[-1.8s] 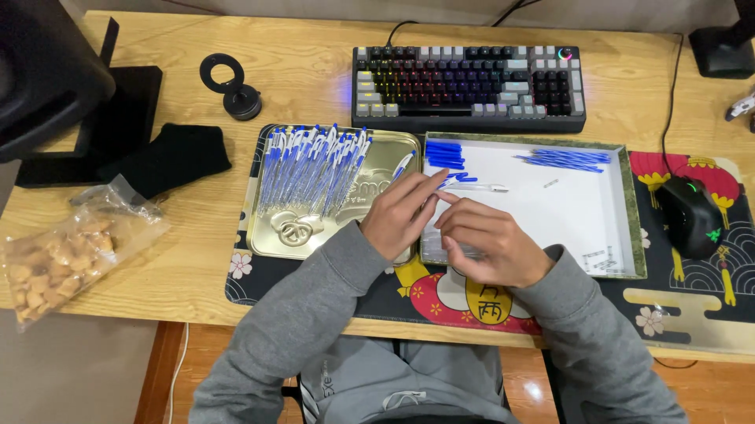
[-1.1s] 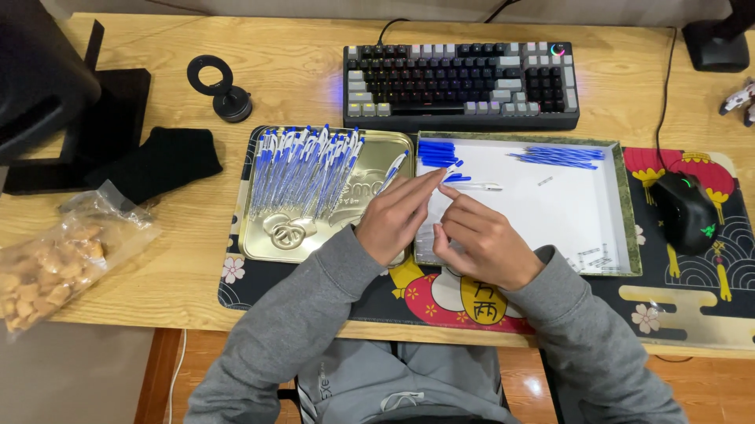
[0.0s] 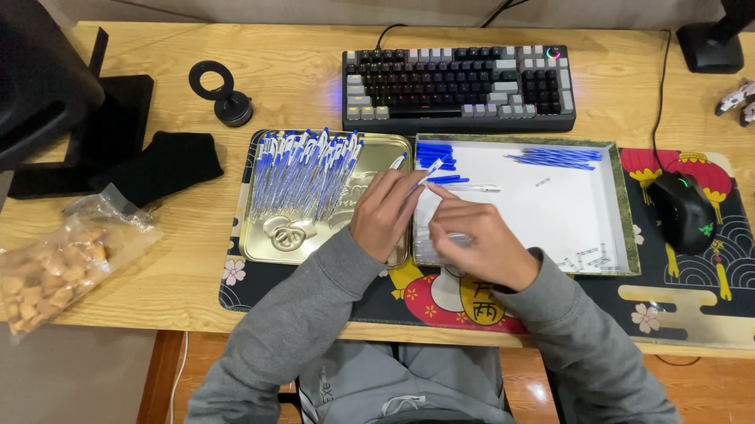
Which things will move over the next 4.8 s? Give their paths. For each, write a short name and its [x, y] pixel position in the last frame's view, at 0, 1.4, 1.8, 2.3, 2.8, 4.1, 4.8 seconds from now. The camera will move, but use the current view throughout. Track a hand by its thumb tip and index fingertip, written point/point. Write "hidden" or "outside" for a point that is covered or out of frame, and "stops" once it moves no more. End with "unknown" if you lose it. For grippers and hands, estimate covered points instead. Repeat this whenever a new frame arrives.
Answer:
clear pen barrel with white clip: [422, 177] [415, 178] [414, 178] [417, 178] [422, 191] [428, 193] [425, 187]
left hand: [422, 187]/[428, 174] [418, 181]/[416, 175] [418, 181]/[415, 173] [420, 184]/[417, 175] [412, 193]/[419, 194] [420, 192]/[426, 195] [423, 190]/[426, 180]
right hand: [424, 228]/[439, 251] [446, 206]/[443, 197] [446, 202]/[446, 199] [453, 192]/[460, 193] [459, 188]/[464, 191] [456, 199]/[445, 181] [470, 187]/[464, 181]

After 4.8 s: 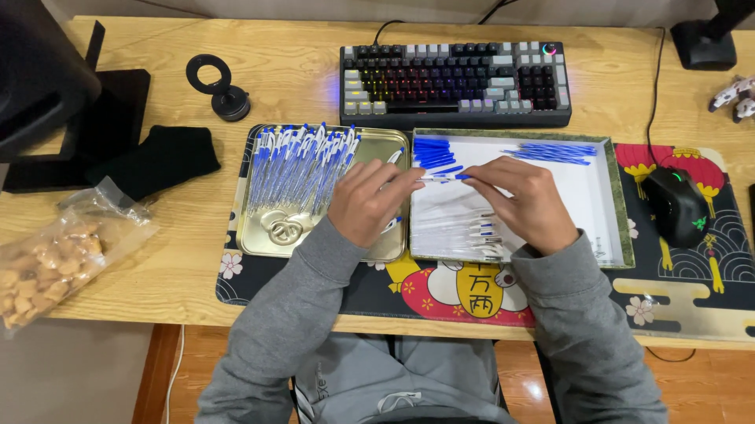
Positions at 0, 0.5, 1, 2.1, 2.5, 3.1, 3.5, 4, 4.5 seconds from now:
clear pen barrel with white clip: [422, 180] [396, 163] [393, 160] [378, 154] [400, 162] [394, 157] [398, 157] [404, 162] [406, 163]
blue ink refill: hidden [472, 151] [463, 163] [439, 166] [389, 175] [380, 175] [379, 177] [385, 178] [386, 179]
blue plastic pen plunger: [461, 177] [503, 148] [494, 159] [477, 170] [457, 182] hidden hidden hidden hidden
left hand: [420, 183]/[424, 173] [398, 167]/[400, 157] [384, 165]/[386, 174] [397, 166]/[404, 160] [403, 169]/[406, 165] [393, 164]/[403, 162] [394, 166]/[406, 160] [399, 175]/[406, 163] [400, 175]/[407, 162]
right hand: [467, 181]/[462, 174] [516, 153]/[515, 139] [506, 164]/[503, 155] [487, 174]/[481, 164] [475, 184]/[467, 177] [462, 188]/[461, 191] [445, 204]/[442, 196] [463, 180]/[466, 184] [449, 192]/[446, 191]

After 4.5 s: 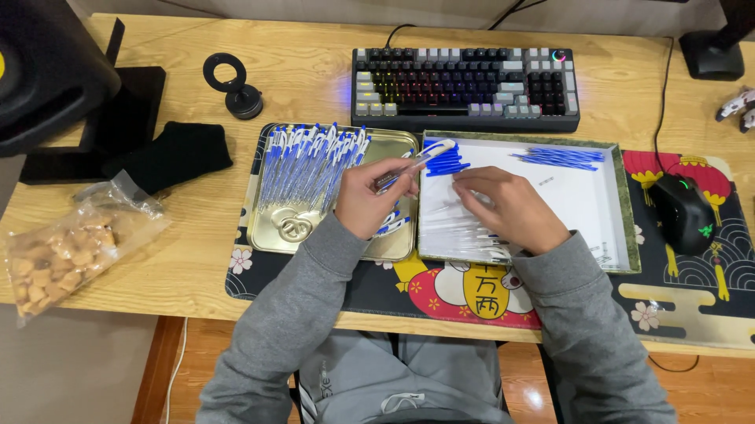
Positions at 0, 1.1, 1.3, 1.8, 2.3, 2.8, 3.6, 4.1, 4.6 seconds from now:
clear pen barrel with white clip: [418, 163] [417, 162] [416, 162] [408, 160] [401, 150] [408, 165] [410, 160] [414, 162] [415, 165]
blue ink refill: [398, 178] [394, 177] [393, 178] [388, 177] [414, 156] [445, 176] [559, 173] [557, 172] [565, 175]
blue plastic pen plunger: hidden [429, 181] [430, 183] [434, 159] [446, 164] stops
right hand: [459, 192]/[455, 191] [439, 186]/[440, 180] [435, 186]/[437, 181] [447, 164]/[450, 164] [435, 174]/[426, 144] [467, 178]/[456, 177] [570, 186]/[573, 176] [554, 202]/[557, 196] [589, 254]/[591, 258]

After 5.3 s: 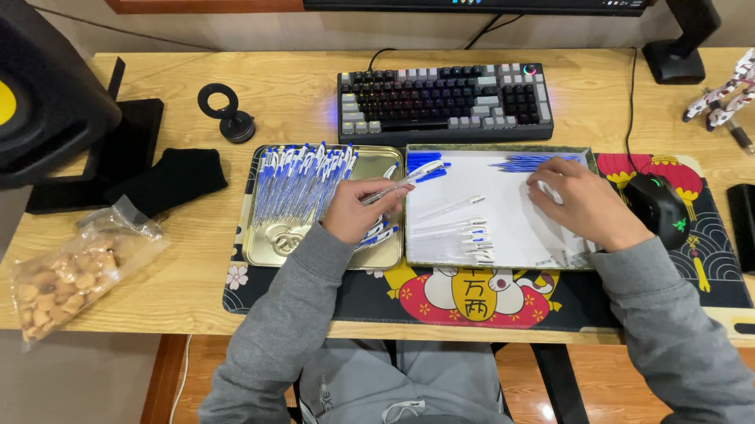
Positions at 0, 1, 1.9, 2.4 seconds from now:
clear pen barrel with white clip: [405, 183] [427, 205] [441, 206] [447, 212]
left hand: [403, 192]/[411, 186] [417, 205]/[424, 192] [420, 212]/[428, 200] [425, 236]/[434, 228]
right hand: [532, 192]/[531, 185] [452, 222]/[442, 211] [558, 256]/[554, 258] [469, 199]/[466, 193]

